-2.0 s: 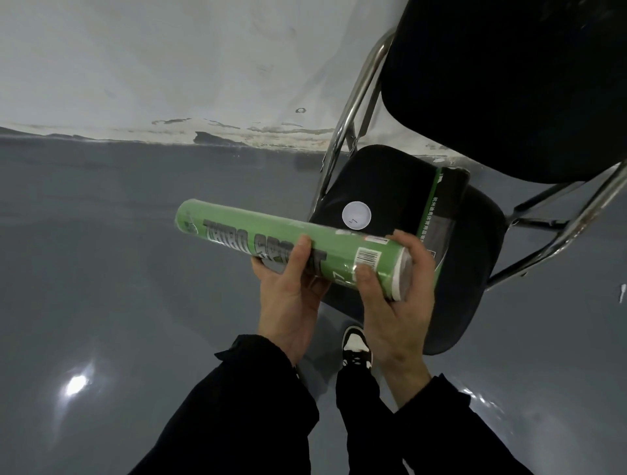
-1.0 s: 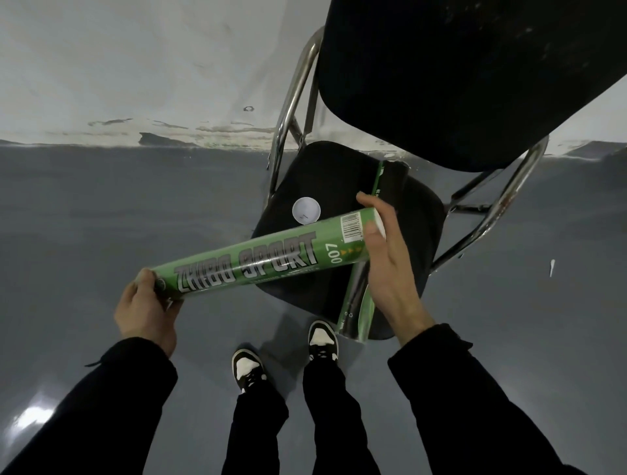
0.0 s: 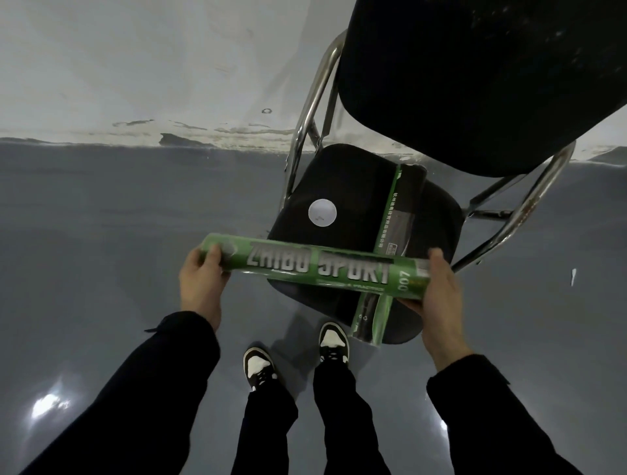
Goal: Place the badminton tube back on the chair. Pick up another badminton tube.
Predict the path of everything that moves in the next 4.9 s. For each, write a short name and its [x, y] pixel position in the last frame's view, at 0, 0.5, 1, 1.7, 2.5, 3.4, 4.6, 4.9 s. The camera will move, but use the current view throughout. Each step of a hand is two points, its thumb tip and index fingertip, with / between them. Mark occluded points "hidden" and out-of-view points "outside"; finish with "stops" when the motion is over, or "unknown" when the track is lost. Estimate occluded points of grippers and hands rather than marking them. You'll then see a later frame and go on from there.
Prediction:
green ZHIBO SPORT tube with cap: [317, 265] [327, 274] [326, 291] [324, 248] [361, 239] [384, 402] hidden hidden
open green and black shuttlecock tube: [391, 249] [391, 249] [391, 249] [391, 249] [403, 237] outside hidden hidden
left hand: [216, 248]/[222, 245] [220, 238]/[226, 230] [240, 209]/[234, 199] [330, 285]/[324, 244] [357, 280]/[341, 242] [179, 414]/[177, 364] unknown
right hand: [433, 251]/[416, 256] [432, 279]/[427, 270] [399, 356]/[380, 334] [307, 321]/[323, 300] [357, 292]/[403, 281] outside/[246, 470] unknown

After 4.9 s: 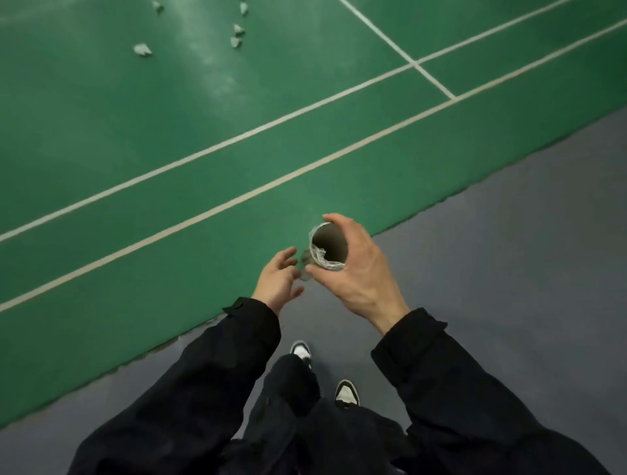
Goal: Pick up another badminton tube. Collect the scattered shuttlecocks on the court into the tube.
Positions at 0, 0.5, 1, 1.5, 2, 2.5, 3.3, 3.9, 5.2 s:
open green and black shuttlecock tube: [325, 249] [204, 65] outside outside outside outside outside outside outside
left hand: [299, 272]/[297, 253] [241, 128]/[226, 112] [173, 28]/[158, 13] outside outside outside outside outside outside
right hand: [306, 268]/[323, 217] [210, 114]/[222, 68] [152, 13]/outside outside outside outside outside outside outside

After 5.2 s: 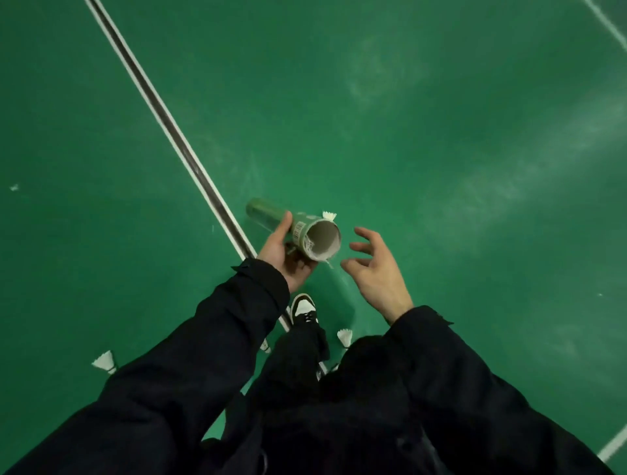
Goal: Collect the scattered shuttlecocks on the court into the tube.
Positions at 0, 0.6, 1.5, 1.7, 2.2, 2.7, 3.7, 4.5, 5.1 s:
open green and black shuttlecock tube: [294, 228] [293, 198] [279, 192] [278, 198] [238, 239] [216, 360] [272, 415] [275, 395] [271, 410]
white feather shuttlecock: [329, 216] [329, 216] [328, 193] [314, 200] hidden hidden hidden hidden hidden
white feather shuttlecock: [345, 338] [345, 338] [345, 338] [345, 338] [345, 338] [345, 338] hidden hidden [263, 344]
left hand: [294, 214]/[318, 233] [312, 205]/[312, 212] [293, 193]/[294, 194] [292, 199]/[294, 197] [252, 238]/[255, 235] [228, 348]/[228, 341] [275, 398]/[273, 389] [274, 385]/[273, 374] [274, 385]/[273, 379]
right hand: [344, 260]/[353, 229] [340, 228]/[336, 222] [329, 197]/[331, 196] [312, 209]/[310, 206] [271, 251]/[264, 249] [253, 332]/[248, 334] [281, 358]/[278, 365] [293, 359]/[282, 372] [272, 349]/[256, 342]

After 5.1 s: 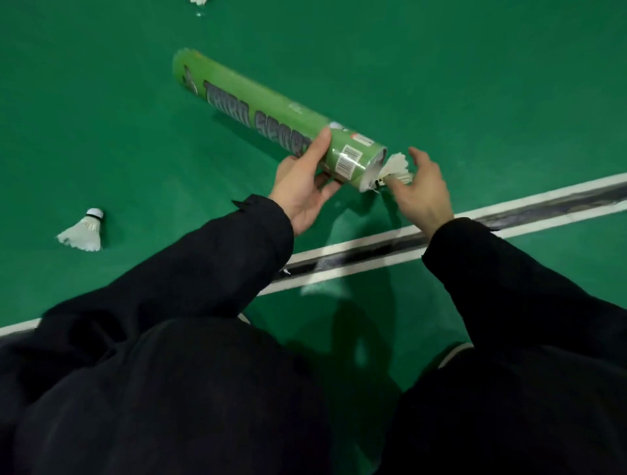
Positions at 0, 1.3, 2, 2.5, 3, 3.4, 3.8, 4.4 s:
open green and black shuttlecock tube: [279, 119] [211, 127] outside outside outside outside outside outside
white feather shuttlecock: [83, 231] [83, 231] [83, 231] [83, 231] [86, 238] [80, 264] [113, 274] [27, 309]
left hand: [328, 143]/[334, 155] [255, 132]/[281, 139] outside/[20, 278] outside outside outside outside outside
right hand: [385, 180]/[408, 155] [300, 188]/[292, 177] [86, 297]/[72, 298] [65, 300]/[63, 299] [83, 237]/[85, 236] [65, 252]/[52, 248] [101, 271]/[93, 267] outside

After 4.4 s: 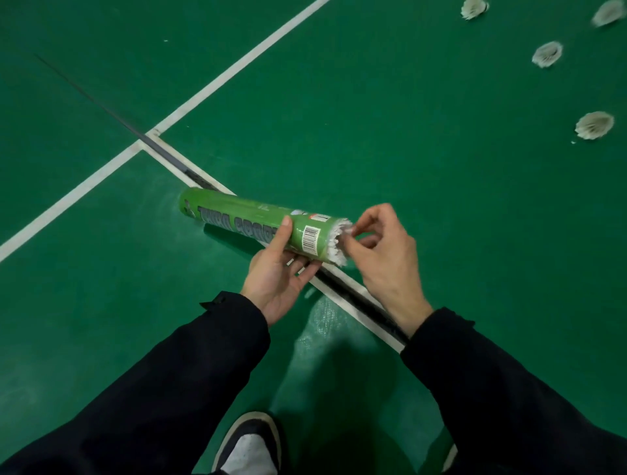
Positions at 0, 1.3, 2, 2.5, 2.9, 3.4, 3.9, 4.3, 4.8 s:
open green and black shuttlecock tube: [265, 221] [352, 191] [607, 5] outside outside outside outside outside outside
left hand: [292, 222]/[306, 229] [388, 206]/[399, 220] outside outside outside outside outside outside outside
right hand: [342, 234]/[357, 228] [403, 253]/[396, 234] outside outside outside outside outside outside outside

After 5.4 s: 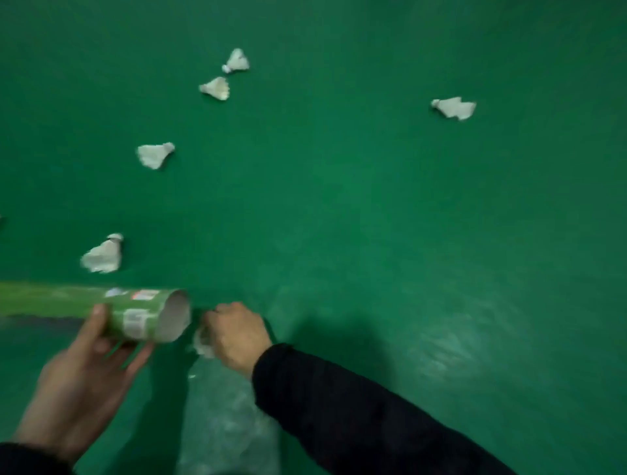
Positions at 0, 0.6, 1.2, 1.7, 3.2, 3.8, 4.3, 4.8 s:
open green and black shuttlecock tube: [88, 309] [207, 261] [98, 285] outside outside outside outside [4, 163]
white feather shuttlecock: [204, 341] [303, 276] [179, 284] hidden hidden hidden hidden hidden
white feather shuttlecock: [104, 255] [104, 255] [104, 255] [104, 255] outside hidden hidden hidden
left hand: [111, 316]/[130, 299] [239, 257]/[263, 258] [122, 277]/[171, 271] outside outside outside [11, 187]/[42, 203] [41, 159]/[67, 173]
right hand: [220, 331]/[214, 323] [293, 269]/[289, 256] [176, 303]/[180, 284] outside outside outside [136, 154]/[127, 145] [165, 152]/[165, 152]

